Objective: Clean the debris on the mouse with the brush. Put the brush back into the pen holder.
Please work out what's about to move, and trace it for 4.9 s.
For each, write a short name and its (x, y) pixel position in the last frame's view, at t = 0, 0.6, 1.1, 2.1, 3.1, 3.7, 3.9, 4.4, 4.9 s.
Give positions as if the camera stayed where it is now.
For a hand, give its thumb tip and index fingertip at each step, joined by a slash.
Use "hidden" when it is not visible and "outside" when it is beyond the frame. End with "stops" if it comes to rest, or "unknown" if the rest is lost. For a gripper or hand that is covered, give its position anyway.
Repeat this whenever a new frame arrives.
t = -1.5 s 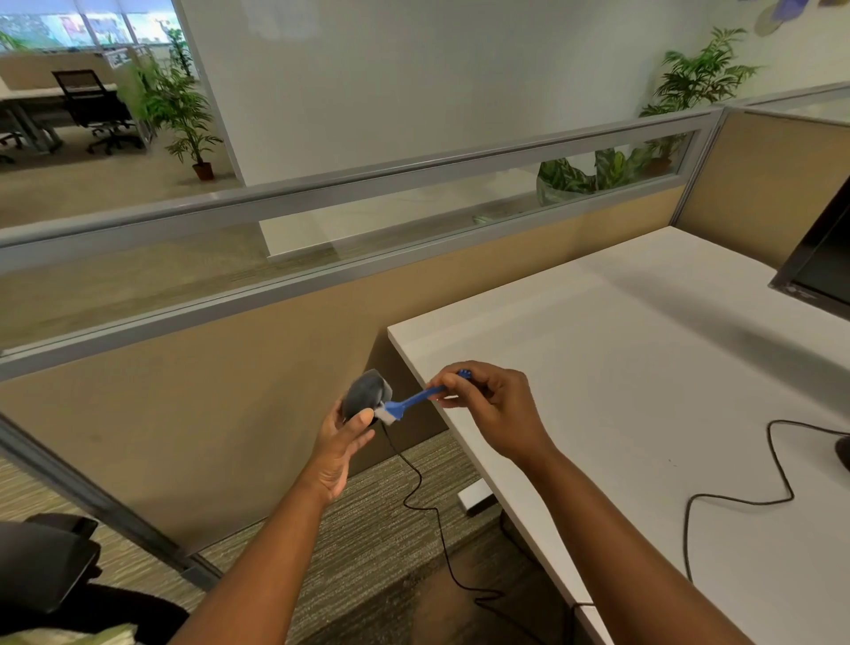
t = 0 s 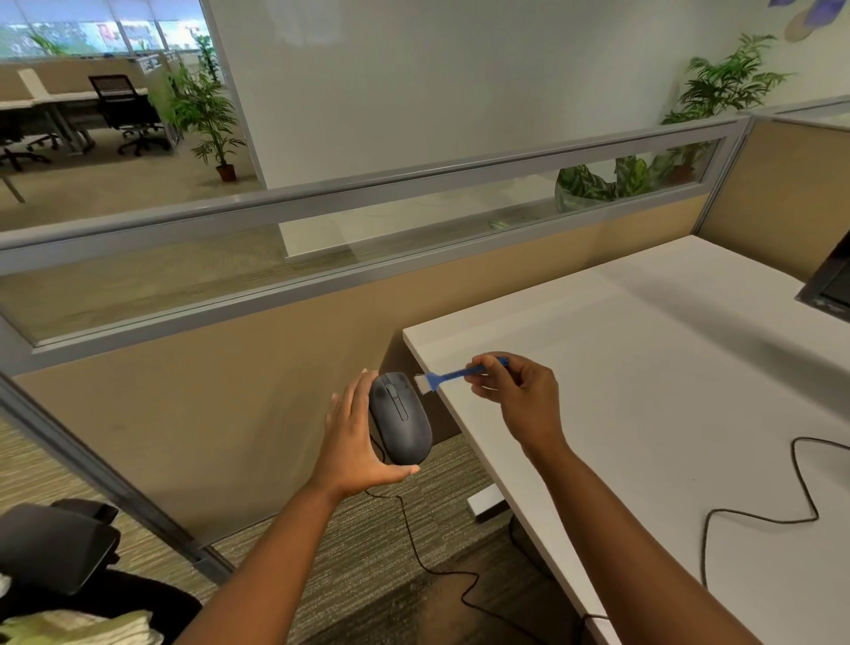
black wired computer mouse: (400, 419) (396, 440) (386, 447) (697, 416) outside (832, 403) outside stops
small blue brush with white bristles: (454, 375) (439, 381) (430, 398) (792, 396) outside outside outside outside outside
left hand: (420, 467)/(375, 370) (416, 488)/(385, 382) (415, 491)/(393, 386) (587, 468)/(584, 351) (708, 475)/(760, 409) (693, 463)/(761, 415) (705, 460)/(765, 408) outside outside
right hand: (480, 359)/(467, 362) (463, 366)/(455, 365) (452, 387)/(441, 387) (760, 415)/(751, 397) outside outside outside outside outside

